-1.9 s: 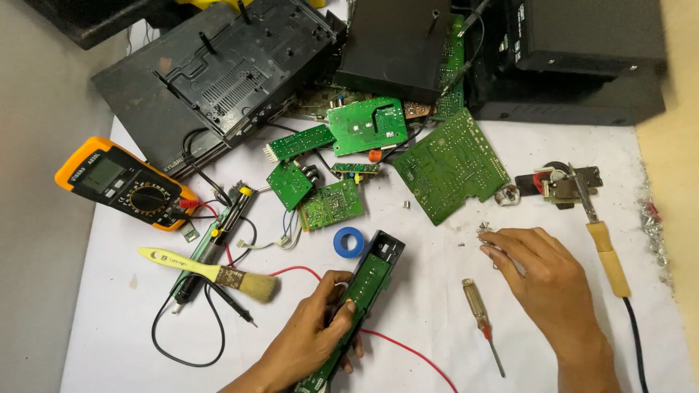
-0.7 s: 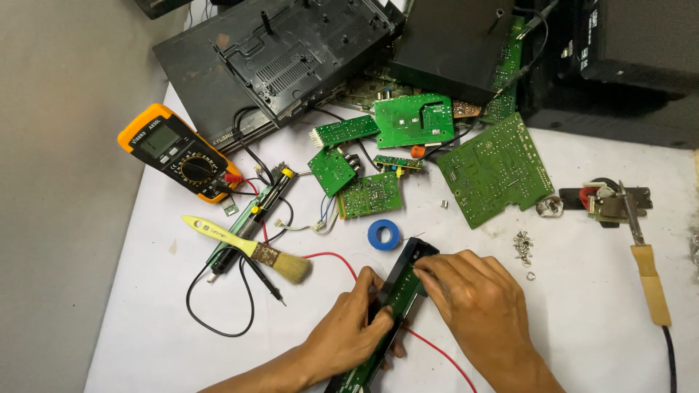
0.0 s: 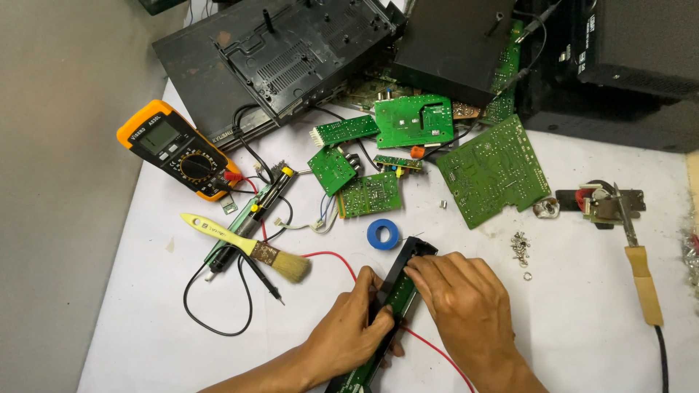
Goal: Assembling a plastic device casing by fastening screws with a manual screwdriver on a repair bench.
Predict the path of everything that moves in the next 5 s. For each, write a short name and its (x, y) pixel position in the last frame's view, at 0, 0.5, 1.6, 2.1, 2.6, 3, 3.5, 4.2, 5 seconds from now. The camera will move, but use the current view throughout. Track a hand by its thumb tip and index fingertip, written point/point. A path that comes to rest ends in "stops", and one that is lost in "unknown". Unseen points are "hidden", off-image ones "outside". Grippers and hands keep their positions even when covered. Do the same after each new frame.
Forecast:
long black plastic casing with green circuit board: (380, 324) (380, 322) (383, 319) (384, 320) (386, 311) (405, 303) (408, 299) (419, 290) (418, 287)
left hand: (388, 311)/(382, 304) (388, 313)/(382, 305) (389, 310)/(381, 304) (389, 312)/(382, 305) (393, 296)/(386, 293) (412, 277)/(414, 254) (415, 271)/(415, 245) (422, 301)/(416, 227) (419, 305)/(415, 220)
right hand: (406, 267)/(413, 262) (412, 269)/(413, 262) (408, 265)/(416, 263) (413, 268)/(417, 262) (503, 253)/(509, 236) (533, 246)/(536, 237) (534, 254)/(534, 246) (533, 252)/(533, 244) (434, 292)/(433, 284)

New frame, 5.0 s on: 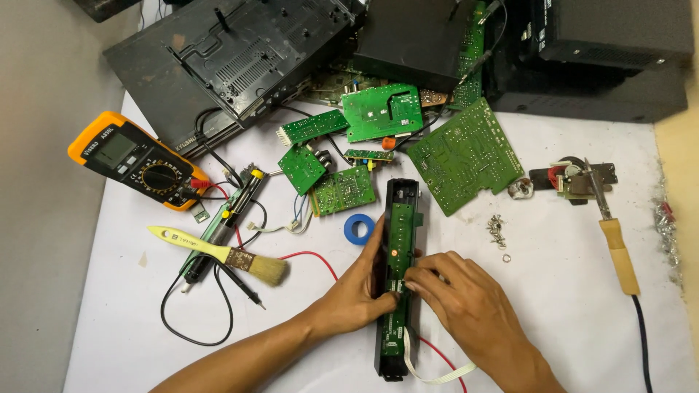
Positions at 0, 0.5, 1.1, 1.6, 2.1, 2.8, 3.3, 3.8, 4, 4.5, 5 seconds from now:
clear-handled tester screwdriver with red collar: (493, 317) (493, 317) (493, 317) (493, 317) (493, 317) (493, 317) (491, 305) (479, 310) stops
left hand: (398, 297)/(389, 212) (397, 293)/(385, 211) (399, 291)/(385, 213) (399, 290)/(385, 212) (398, 293)/(391, 212) (403, 289)/(390, 214) (405, 287)/(389, 214) (407, 280)/(392, 213) stops
right hand: (412, 283)/(411, 275) (412, 281)/(407, 273) (422, 286)/(405, 274) (412, 278)/(408, 277) (408, 282)/(407, 274) (512, 314)/(517, 289) (477, 302)/(482, 274) (443, 249)/(452, 228) (414, 235)/(420, 205) (429, 175)/(432, 158) (335, 166)/(323, 141)

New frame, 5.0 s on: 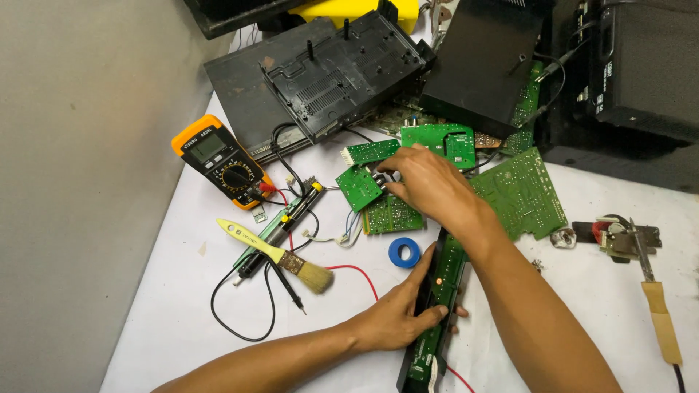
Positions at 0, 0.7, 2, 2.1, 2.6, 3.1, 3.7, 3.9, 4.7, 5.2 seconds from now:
black-handled screwdriver: hidden (478, 197) (496, 314) stops
right hand: (388, 191)/(380, 167) (483, 210)/(480, 188) (516, 325)/(517, 303) (515, 325)/(517, 304) (517, 325)/(515, 303) (517, 323)/(519, 302) (513, 323)/(513, 302) (512, 321)/(512, 302) (510, 323)/(510, 303) (514, 318)/(518, 299)

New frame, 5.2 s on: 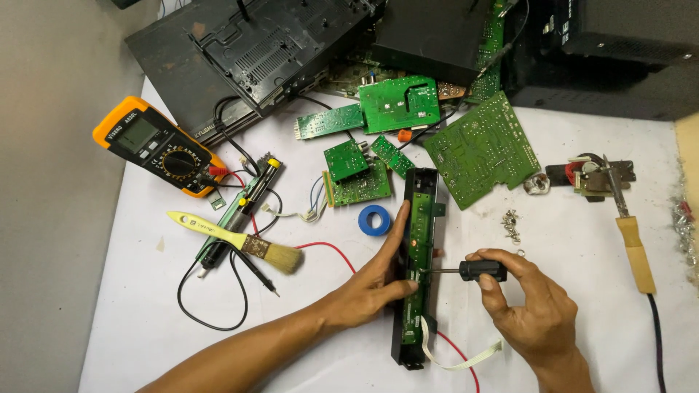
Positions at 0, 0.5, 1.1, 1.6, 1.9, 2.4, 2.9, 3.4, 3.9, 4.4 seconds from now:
right hand: (485, 273)/(489, 254) (497, 266)/(498, 248) (499, 268)/(501, 249) (498, 270)/(500, 251) (492, 275)/(497, 256) (494, 273)/(498, 253) (491, 273)/(496, 253) (471, 282)/(474, 248) (463, 282)/(477, 264) (463, 285)/(470, 260)

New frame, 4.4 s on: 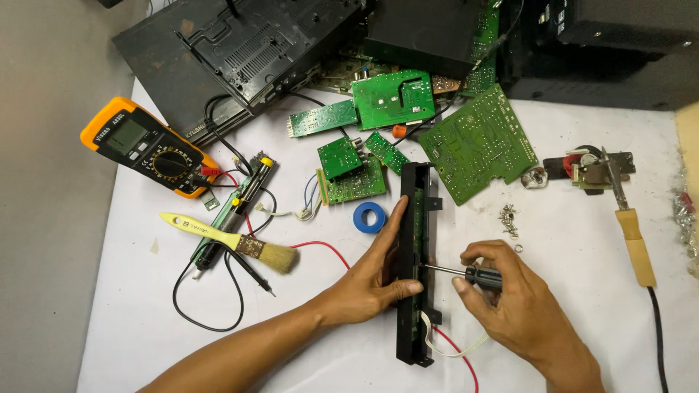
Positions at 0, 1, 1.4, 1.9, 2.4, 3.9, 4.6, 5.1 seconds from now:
right hand: (460, 282)/(467, 256) (458, 274)/(473, 271) (460, 269)/(477, 274) (461, 272)/(470, 272) (453, 282)/(463, 259) (452, 279)/(464, 272) (446, 277)/(456, 268) (441, 282)/(454, 280)

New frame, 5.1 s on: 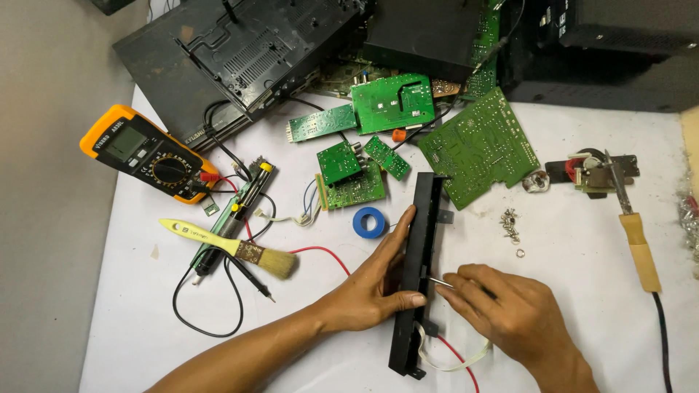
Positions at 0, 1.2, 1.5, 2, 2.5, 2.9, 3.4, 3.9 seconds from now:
long black plastic casing with green circuit board: (416, 274) (403, 287) (406, 291) (409, 295) (407, 296) stops
black-handled screwdriver: (465, 289) (492, 272) (485, 264) (481, 261) (483, 262) (481, 251) (482, 247) (482, 244)
left hand: (425, 298)/(412, 211) (413, 269)/(412, 214) (415, 273)/(414, 217) (419, 277)/(422, 219) (419, 278)/(426, 220) (419, 279)/(421, 218) stops
right hand: (440, 286)/(454, 284) (478, 268)/(486, 256) (476, 258)/(482, 256) (474, 253)/(479, 253) (477, 262)/(477, 252) (471, 250)/(477, 243) (467, 251)/(494, 250) (481, 243)/(490, 243)

